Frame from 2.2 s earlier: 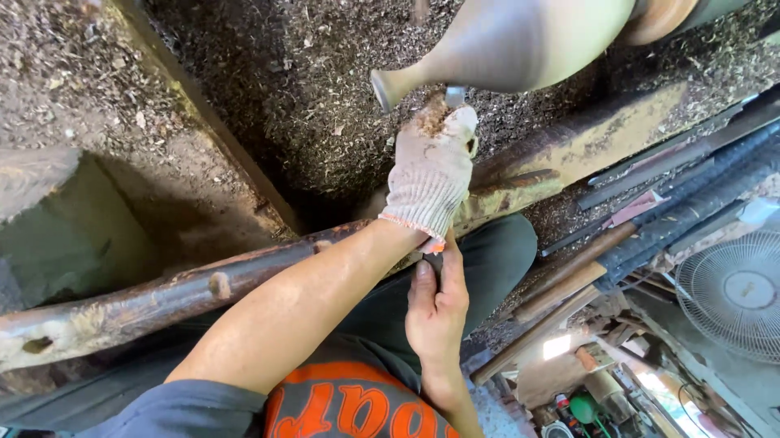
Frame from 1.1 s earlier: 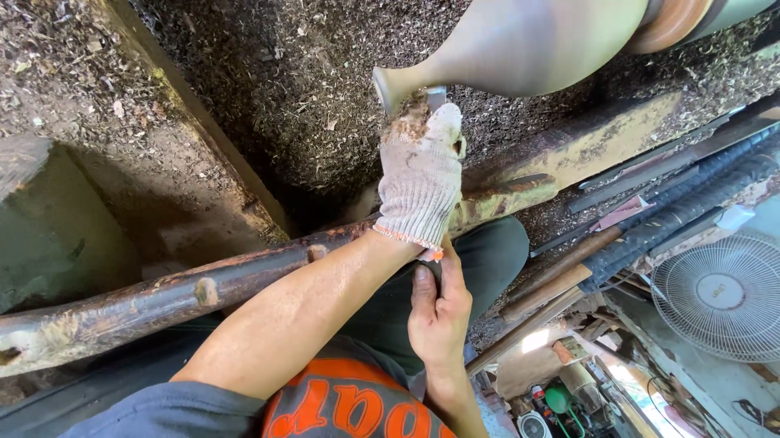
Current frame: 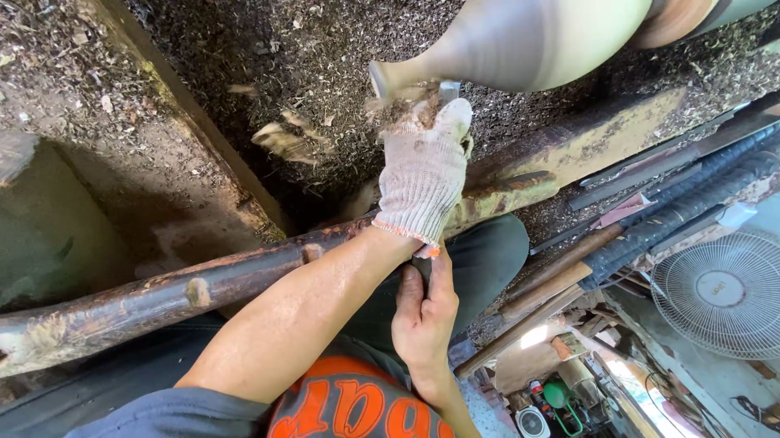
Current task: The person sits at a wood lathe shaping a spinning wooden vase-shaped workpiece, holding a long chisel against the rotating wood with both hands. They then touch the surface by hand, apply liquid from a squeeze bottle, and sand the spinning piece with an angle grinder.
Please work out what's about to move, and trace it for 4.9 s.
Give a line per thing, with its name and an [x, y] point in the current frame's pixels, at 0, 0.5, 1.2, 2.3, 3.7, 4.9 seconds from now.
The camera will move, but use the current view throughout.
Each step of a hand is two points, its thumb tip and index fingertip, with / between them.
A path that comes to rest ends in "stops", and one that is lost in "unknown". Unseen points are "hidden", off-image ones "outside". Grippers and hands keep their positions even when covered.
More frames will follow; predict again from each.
flat steel chisel: [439, 183] [427, 184] [418, 183] [420, 182] [652, 280] [598, 257]
left hand: [461, 110]/[458, 116] [452, 105]/[457, 131] [440, 108]/[445, 144] [441, 136]/[441, 137] [400, 64]/[396, 14] [422, 71]/[389, 15]
right hand: [412, 268]/[427, 233] [415, 268]/[427, 234] [418, 271]/[428, 235] [428, 270]/[438, 234] [599, 250]/[619, 237] [707, 177]/[711, 186]

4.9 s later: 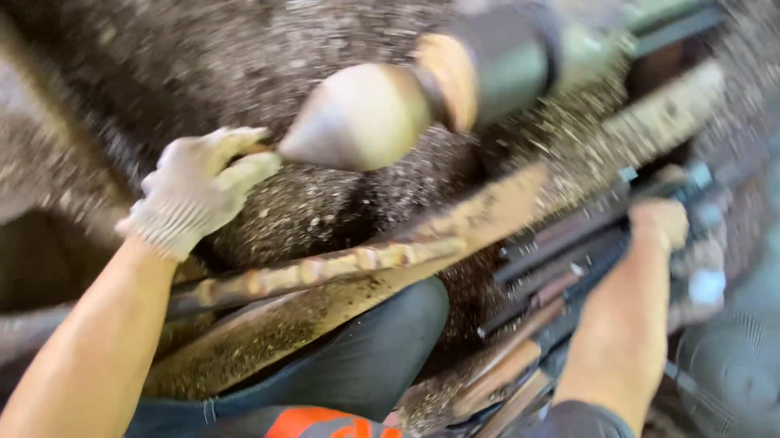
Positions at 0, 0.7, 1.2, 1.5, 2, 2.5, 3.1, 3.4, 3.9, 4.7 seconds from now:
dark round-nosed steel chisel: hidden [644, 240] [637, 267] [644, 244] [707, 210] [334, 267] [323, 252] [336, 249] [323, 238] [322, 238]
notched wooden tool-rest pole: [158, 304] [158, 304] [121, 319] [112, 320] [120, 317] [168, 292] [183, 301] stops
left hand: [268, 161]/[251, 137] [272, 178]/[264, 150] [206, 305]/[164, 226] [198, 337]/[132, 303] [189, 324]/[132, 300] [231, 252]/[226, 235] [287, 258]/[299, 230] [312, 236]/[311, 205] [327, 244]/[302, 191] [325, 249]/[300, 187]
right hand: [645, 205]/[657, 212] [734, 218]/[740, 210] [722, 290]/[752, 314] [691, 225]/[697, 214] [751, 181]/[723, 184] [355, 300]/[354, 259] [377, 288]/[372, 264] [370, 283]/[368, 233] [344, 272]/[339, 241] [341, 272]/[334, 240]

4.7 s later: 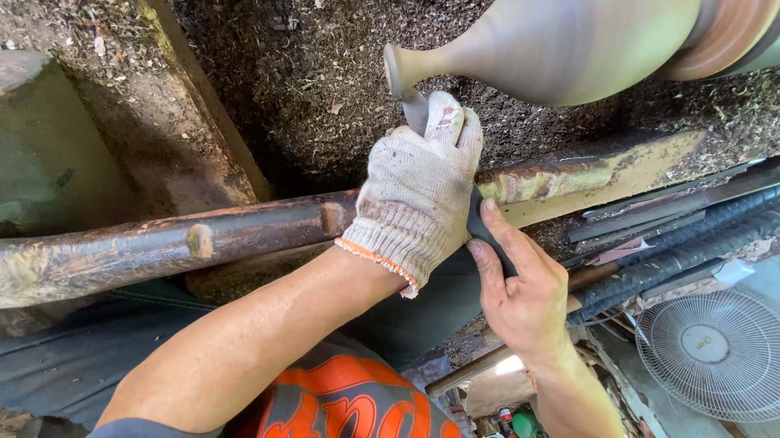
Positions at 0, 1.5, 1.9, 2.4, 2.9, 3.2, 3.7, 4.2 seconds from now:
left hand: [454, 202]/[463, 106] [457, 204]/[467, 99] [456, 205]/[460, 109] [452, 207]/[457, 112] [456, 210]/[461, 121] [454, 209]/[461, 131] [457, 196]/[468, 127] [456, 192]/[471, 127]

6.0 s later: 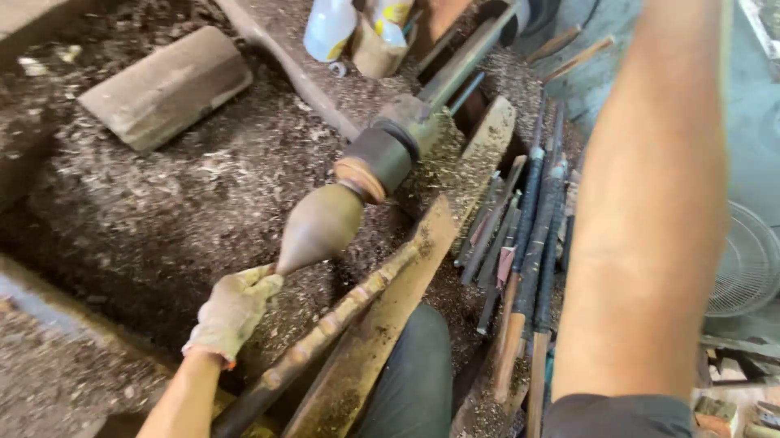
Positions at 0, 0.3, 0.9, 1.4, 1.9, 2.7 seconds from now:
left hand: [279, 278]/[277, 269] [279, 274]/[272, 270] [364, 245]/[314, 187] [359, 243]/[304, 186] [230, 278]/[208, 273] [220, 281]/[189, 290]

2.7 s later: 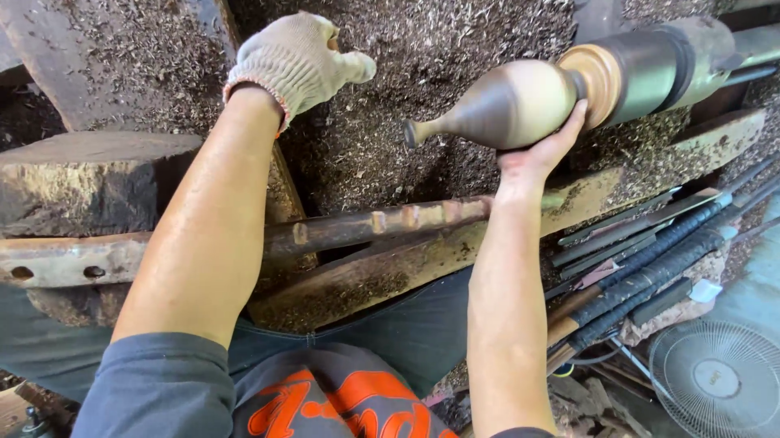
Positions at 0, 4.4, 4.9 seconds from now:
left hand: [372, 69]/[327, 50] [389, 92]/[351, 81] [376, 139]/[343, 113]
right hand: [590, 105]/[555, 81] [665, 48]/[669, 36] unknown

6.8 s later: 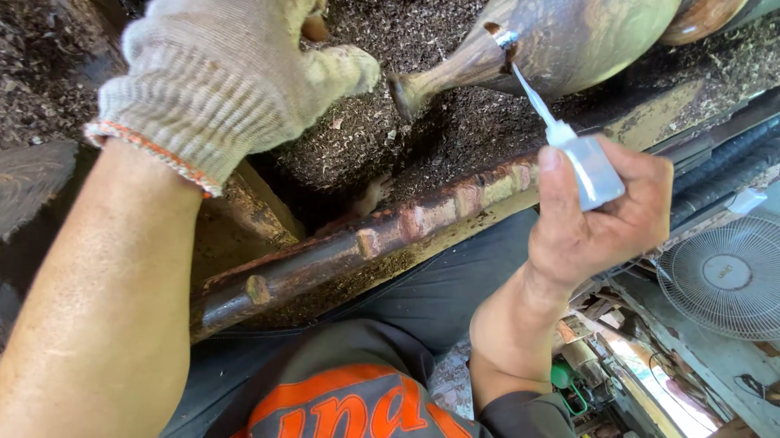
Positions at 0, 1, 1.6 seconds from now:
small squeeze bottle with long nozzle: [585, 167] [583, 161] [540, 156]
right hand: [557, 153]/[593, 158] [551, 151]/[589, 150] [511, 153]/[546, 146]

